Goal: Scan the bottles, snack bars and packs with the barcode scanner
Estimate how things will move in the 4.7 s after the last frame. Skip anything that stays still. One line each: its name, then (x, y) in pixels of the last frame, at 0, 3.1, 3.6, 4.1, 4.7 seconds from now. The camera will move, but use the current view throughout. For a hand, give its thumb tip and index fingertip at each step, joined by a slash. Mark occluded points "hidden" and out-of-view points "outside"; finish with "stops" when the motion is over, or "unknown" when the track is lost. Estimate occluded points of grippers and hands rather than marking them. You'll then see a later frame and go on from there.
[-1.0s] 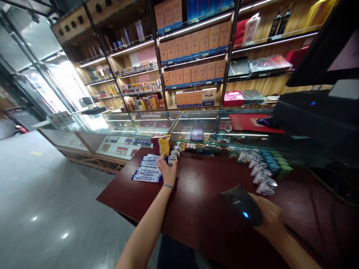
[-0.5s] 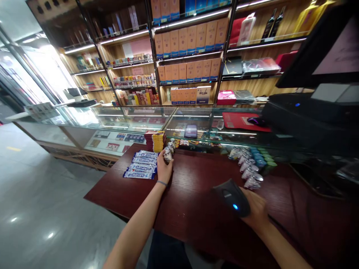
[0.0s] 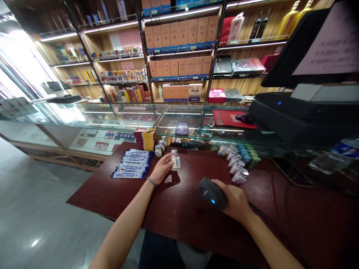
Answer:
black barcode scanner: (212, 194) (234, 189) (215, 191) (215, 191) (207, 196)
small wrapped bottle: (176, 160) (223, 152) stops
small wrapped bottle: (159, 150) (159, 150) (158, 151) (162, 147) (176, 158)
left hand: (174, 161)/(174, 154) (174, 153)/(171, 147) (163, 155)/(155, 144) (163, 150)/(157, 145) (174, 158)/(176, 152)
right hand: (219, 195)/(212, 182) (229, 190)/(231, 183) (221, 190)/(216, 183) (222, 190)/(216, 182) (215, 195)/(210, 188)

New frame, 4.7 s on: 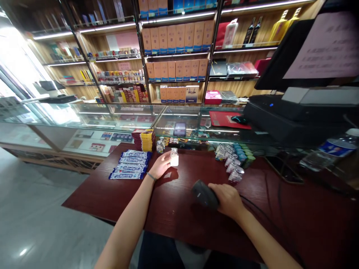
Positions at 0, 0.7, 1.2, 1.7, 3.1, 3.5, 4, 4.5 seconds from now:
black barcode scanner: (205, 195) (243, 184) (269, 179) (271, 181) hidden (219, 182) (221, 185) hidden
small wrapped bottle: (174, 158) (189, 163) (218, 160) (223, 158) (221, 155) stops
small wrapped bottle: (160, 146) (160, 146) (160, 146) (160, 146) (159, 148) (160, 146) (165, 149) (171, 154)
left hand: (173, 158)/(174, 152) (192, 168)/(187, 159) (219, 166)/(213, 159) (223, 164)/(218, 158) (162, 152)/(156, 146) (166, 153)/(158, 141) (166, 151)/(161, 143) (170, 153)/(169, 148)
right hand: (213, 194)/(208, 187) (243, 181)/(247, 175) (254, 179)/(272, 173) (255, 179)/(279, 174) unknown

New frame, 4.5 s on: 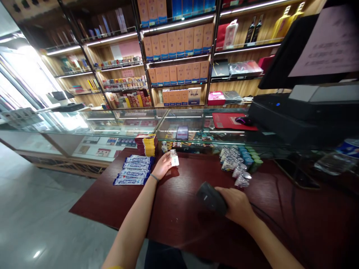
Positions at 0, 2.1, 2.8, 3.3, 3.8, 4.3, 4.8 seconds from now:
black barcode scanner: hidden hidden (269, 183) (236, 188) (230, 191) (229, 189) (213, 194)
small wrapped bottle: (174, 158) (229, 171) (228, 168) (228, 168) (228, 168) hidden hidden
small wrapped bottle: (164, 147) (164, 147) (164, 147) (164, 147) (165, 147) (169, 149) (182, 162)
left hand: (173, 158)/(172, 153) (233, 177)/(226, 171) (226, 173)/(219, 161) (169, 156)/(167, 152) (171, 151)/(163, 141) (171, 149)/(165, 143) (180, 160)/(182, 157)

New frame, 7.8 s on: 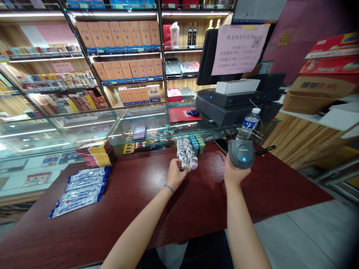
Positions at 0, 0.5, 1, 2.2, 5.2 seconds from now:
yellow and brown snack bar: (98, 146) (98, 146) (98, 146) (88, 147) (169, 149)
left hand: (189, 170)/(182, 163) (135, 164)/(129, 158) (102, 166)/(97, 164) (92, 153)/(93, 149) (168, 154)/(172, 153)

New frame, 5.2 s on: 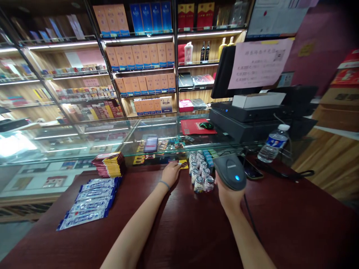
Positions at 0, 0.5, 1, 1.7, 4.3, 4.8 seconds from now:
black barcode scanner: hidden (220, 174) (193, 184) (195, 181) hidden hidden
yellow and brown snack bar: (112, 157) (112, 157) (113, 157) (127, 160) (181, 163) (180, 162)
left hand: (179, 169)/(183, 167) (138, 169)/(142, 161) (110, 165)/(114, 154) (124, 162)/(122, 161) (183, 169)/(184, 167) (181, 171)/(180, 165)

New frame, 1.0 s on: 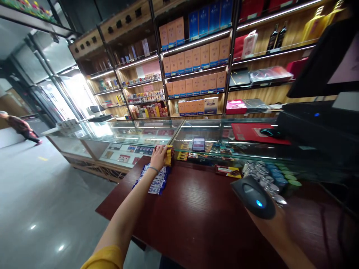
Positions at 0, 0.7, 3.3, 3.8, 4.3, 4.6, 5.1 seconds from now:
black barcode scanner: (254, 197) (257, 195) hidden hidden hidden (264, 198) (257, 197)
yellow and brown snack bar: (168, 149) (181, 153) (234, 170) (234, 169) (230, 170) stops
left hand: (164, 155)/(167, 147) (178, 155)/(175, 153) (237, 177)/(237, 175) (233, 178)/(234, 171) (182, 163)/(182, 157) (166, 156)/(166, 149) (165, 157)/(167, 152)
right hand: (245, 200)/(249, 192) (246, 199)/(256, 188) unknown

